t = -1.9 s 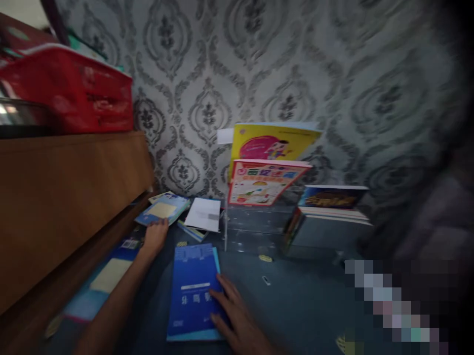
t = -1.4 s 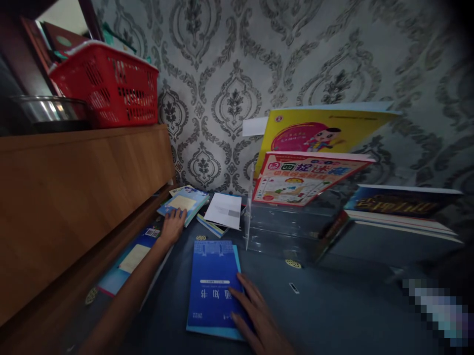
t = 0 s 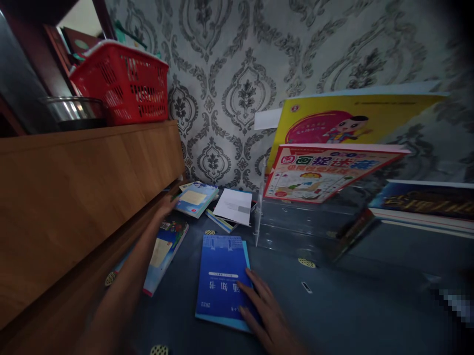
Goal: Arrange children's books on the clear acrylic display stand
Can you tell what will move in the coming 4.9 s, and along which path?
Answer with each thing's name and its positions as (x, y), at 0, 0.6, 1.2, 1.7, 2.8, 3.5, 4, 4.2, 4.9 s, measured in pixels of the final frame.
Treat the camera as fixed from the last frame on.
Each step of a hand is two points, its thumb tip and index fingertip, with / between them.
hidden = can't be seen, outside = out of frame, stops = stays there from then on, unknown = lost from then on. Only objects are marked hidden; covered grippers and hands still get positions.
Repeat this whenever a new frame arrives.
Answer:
light blue fairy-tale book with waves and a red figure: hidden (195, 198) (198, 205) (211, 233) (219, 268) (220, 239) (223, 306) (224, 312) (225, 312)
right hand: (242, 308)/(236, 282) (242, 308)/(236, 283) (241, 308)/(236, 284) (240, 266)/(240, 245) (242, 296)/(235, 293) (248, 340)/(238, 315) (262, 312)/(258, 282) (263, 308)/(254, 293) (217, 274)/(219, 251)

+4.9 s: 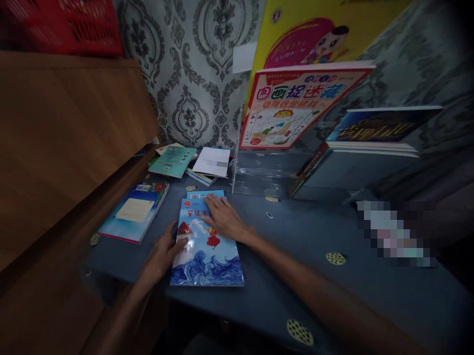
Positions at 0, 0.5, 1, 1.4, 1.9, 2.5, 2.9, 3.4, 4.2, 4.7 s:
left hand: (187, 238)/(178, 222) (187, 225)/(184, 209) (197, 213)/(197, 201) (232, 253)/(242, 240) (224, 275)/(233, 253) (193, 249)/(188, 226) (190, 248)/(186, 226) (179, 224)/(176, 217) (184, 216)/(186, 215) (125, 210)/(119, 216)
right hand: (200, 217)/(201, 200) (220, 207)/(213, 196) (220, 204)/(214, 194) (225, 198)/(216, 190) (213, 212)/(211, 197) (211, 260)/(212, 224) (213, 293)/(212, 234) (216, 297)/(212, 236) (227, 223)/(226, 210) (220, 229)/(218, 223)

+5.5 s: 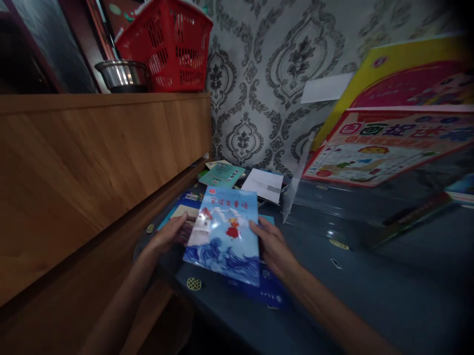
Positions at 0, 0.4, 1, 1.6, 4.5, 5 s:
light blue fairy-tale book with waves and a red figure: (225, 232) (187, 218) (188, 215) (190, 215) (249, 224) (268, 232)
left hand: (188, 212)/(194, 220) (175, 208)/(173, 211) stops
right hand: (243, 221)/(241, 215) (201, 214)/(203, 213) (199, 210)/(203, 210) (198, 209)/(203, 209) (264, 234)/(266, 227) (301, 237)/(287, 227)

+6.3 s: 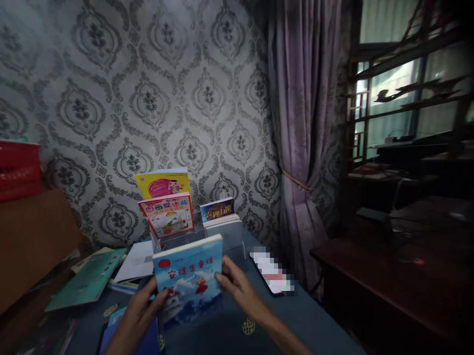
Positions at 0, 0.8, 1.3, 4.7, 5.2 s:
light blue fairy-tale book with waves and a red figure: (190, 282) (222, 165) (216, 163) (207, 182) (207, 181)
left hand: (170, 287)/(176, 280) (203, 167)/(199, 152) (197, 170)/(196, 159) (193, 175)/(191, 169) (195, 179)/(194, 172)
right hand: (216, 273)/(214, 274) (237, 166)/(238, 162) (226, 165)/(226, 160) unknown

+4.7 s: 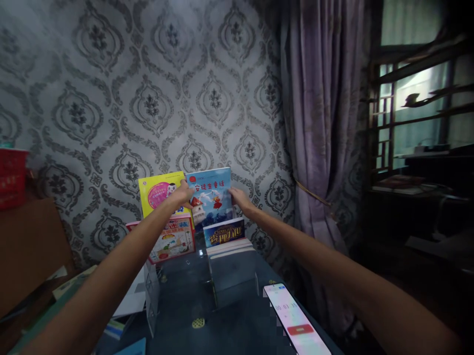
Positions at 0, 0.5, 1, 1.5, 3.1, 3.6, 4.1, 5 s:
left hand: (194, 189)/(192, 181) (196, 193)/(196, 185) (191, 199)/(192, 194) (159, 179)/(155, 174) (146, 186)/(145, 180) (134, 199)/(133, 194) (78, 276)/(86, 262) outside

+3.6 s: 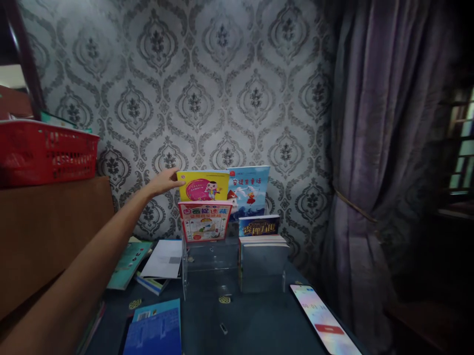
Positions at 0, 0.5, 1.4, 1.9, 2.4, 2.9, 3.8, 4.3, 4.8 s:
left hand: (186, 184)/(182, 180) (140, 239)/(142, 230) (39, 352)/(24, 338) unknown

